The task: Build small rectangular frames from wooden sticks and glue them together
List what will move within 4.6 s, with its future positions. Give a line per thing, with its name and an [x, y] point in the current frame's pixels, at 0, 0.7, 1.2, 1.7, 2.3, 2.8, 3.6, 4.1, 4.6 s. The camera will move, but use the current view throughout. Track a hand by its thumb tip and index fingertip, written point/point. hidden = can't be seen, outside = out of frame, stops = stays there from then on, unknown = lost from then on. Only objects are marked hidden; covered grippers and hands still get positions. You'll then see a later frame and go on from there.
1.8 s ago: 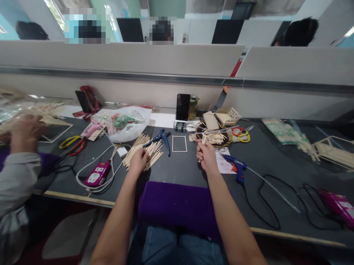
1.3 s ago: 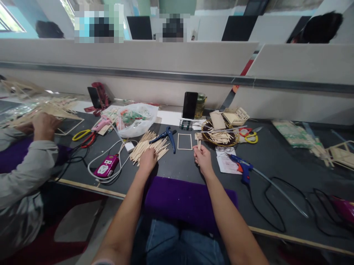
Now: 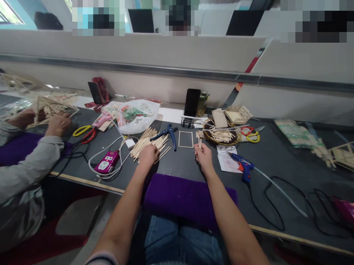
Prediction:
small bunch of wooden sticks: [200, 144] [186, 138] [192, 144] [187, 140] [175, 133] [169, 132] [164, 133] [169, 137] [170, 138]
wooden stick model with railing: [238, 116] [238, 116] [234, 114] [225, 124] [209, 140] [201, 150] [202, 154] stops
left hand: [157, 151]/[156, 153] [191, 143]/[190, 151] [194, 148]/[195, 156] [190, 144]/[192, 151] [181, 139]/[182, 143] [175, 136]/[176, 141] [170, 139]/[172, 143] [174, 142]/[175, 147] [174, 142]/[176, 147]
right hand: [194, 146]/[194, 147] [227, 118]/[226, 120] [241, 114]/[243, 113] unknown

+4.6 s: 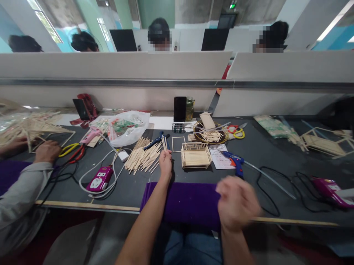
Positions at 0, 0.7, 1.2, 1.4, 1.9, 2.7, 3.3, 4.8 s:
small bunch of wooden sticks: [164, 144] [166, 144] [168, 143] [169, 143] [174, 145] [185, 152] [168, 150] [176, 150]
wooden stick model with railing: [196, 156] [196, 156] [198, 147] [198, 147] [197, 147] stops
left hand: [169, 148]/[171, 153] [171, 147]/[173, 153] [172, 148]/[174, 152] [173, 148]/[175, 152] [178, 152]/[180, 155] [187, 164]/[187, 166] [175, 153]/[174, 155] [189, 152]/[184, 150]
right hand: [204, 173]/[202, 166] [193, 161]/[194, 166] [197, 150]/[196, 156] [196, 148]/[196, 154] [196, 157]/[195, 160] [190, 154]/[186, 156] [196, 149]/[197, 156] unknown

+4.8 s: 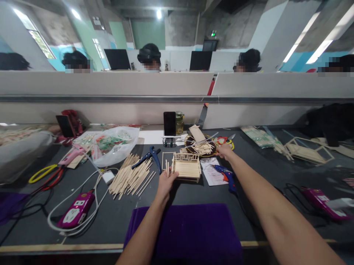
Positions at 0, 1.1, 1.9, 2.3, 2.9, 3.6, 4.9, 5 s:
small bunch of wooden sticks: [168, 169] [176, 149] [175, 147] [158, 171] [165, 177] [151, 176] [166, 189] [168, 187]
wooden stick model with railing: [186, 166] [192, 147] [192, 144] [190, 151] stops
single wooden stick: hidden hidden hidden hidden hidden hidden [146, 177] [156, 178]
left hand: [180, 171]/[176, 168] [186, 149]/[181, 149] [186, 149]/[179, 147] [165, 172]/[166, 173] [165, 187]/[167, 186] [141, 191]/[143, 188] [147, 182]/[148, 185] [156, 181]/[156, 185]

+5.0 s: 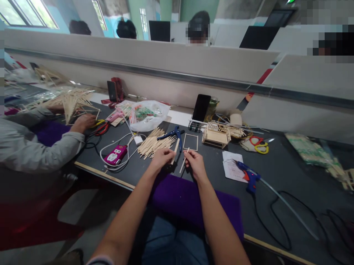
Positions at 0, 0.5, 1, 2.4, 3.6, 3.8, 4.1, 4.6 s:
small bunch of wooden sticks: [184, 161] [193, 157] [188, 159] [181, 164] [182, 164] [182, 164] [184, 163] [185, 163]
single wooden stick: [175, 151] [191, 158] hidden hidden hidden hidden hidden hidden
left hand: [175, 153]/[175, 156] [193, 161]/[191, 162] [163, 153]/[162, 154] [169, 142]/[168, 144] [152, 147]/[154, 144] [152, 144]/[155, 143] [159, 150]/[157, 150] [157, 147]/[152, 150]
right hand: [184, 153]/[183, 153] [192, 152]/[190, 152] [190, 157]/[188, 158] [179, 161]/[182, 164] [180, 161]/[183, 164] [181, 160]/[184, 164] [182, 159]/[185, 163] [183, 158]/[186, 162]

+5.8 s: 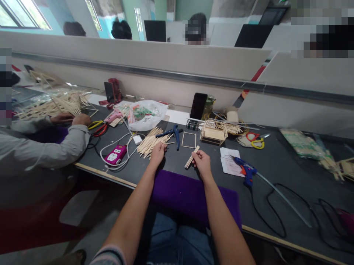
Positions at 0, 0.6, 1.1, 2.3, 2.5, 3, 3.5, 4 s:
small bunch of wooden sticks: [192, 157] [195, 156] [193, 150] [194, 152] [194, 153] [184, 152] [174, 150] [189, 151]
single wooden stick: hidden [173, 143] [188, 146] [189, 145] [188, 143] [173, 139] [168, 145] [173, 144]
left hand: [165, 145]/[167, 148] [174, 145]/[171, 143] [189, 149]/[189, 152] [188, 148]/[188, 148] [186, 144]/[186, 146] [174, 138]/[175, 142] [166, 137]/[165, 139] [174, 138]/[173, 141]
right hand: [192, 152]/[194, 156] [194, 151]/[196, 155] [192, 147]/[192, 150] [194, 148]/[194, 151] [194, 149]/[194, 151] [183, 147]/[185, 150] [172, 145]/[174, 149] [188, 147]/[187, 150]

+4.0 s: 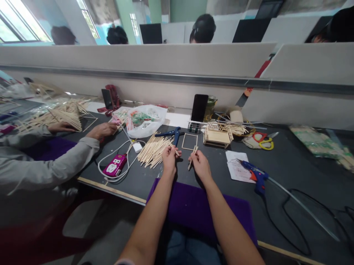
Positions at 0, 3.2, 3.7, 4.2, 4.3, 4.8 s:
small bunch of wooden sticks: [193, 157] [186, 146] [168, 142] [185, 146] [201, 148] [194, 155]
single wooden stick: [175, 150] hidden hidden hidden [186, 148] [186, 147]
left hand: [175, 144]/[174, 147] [189, 152]/[184, 152] unknown
right hand: [191, 153]/[190, 157] [186, 148]/[185, 151] [167, 146]/[169, 149] [185, 150]/[186, 155] [200, 153]/[201, 159] [194, 158]/[193, 162]

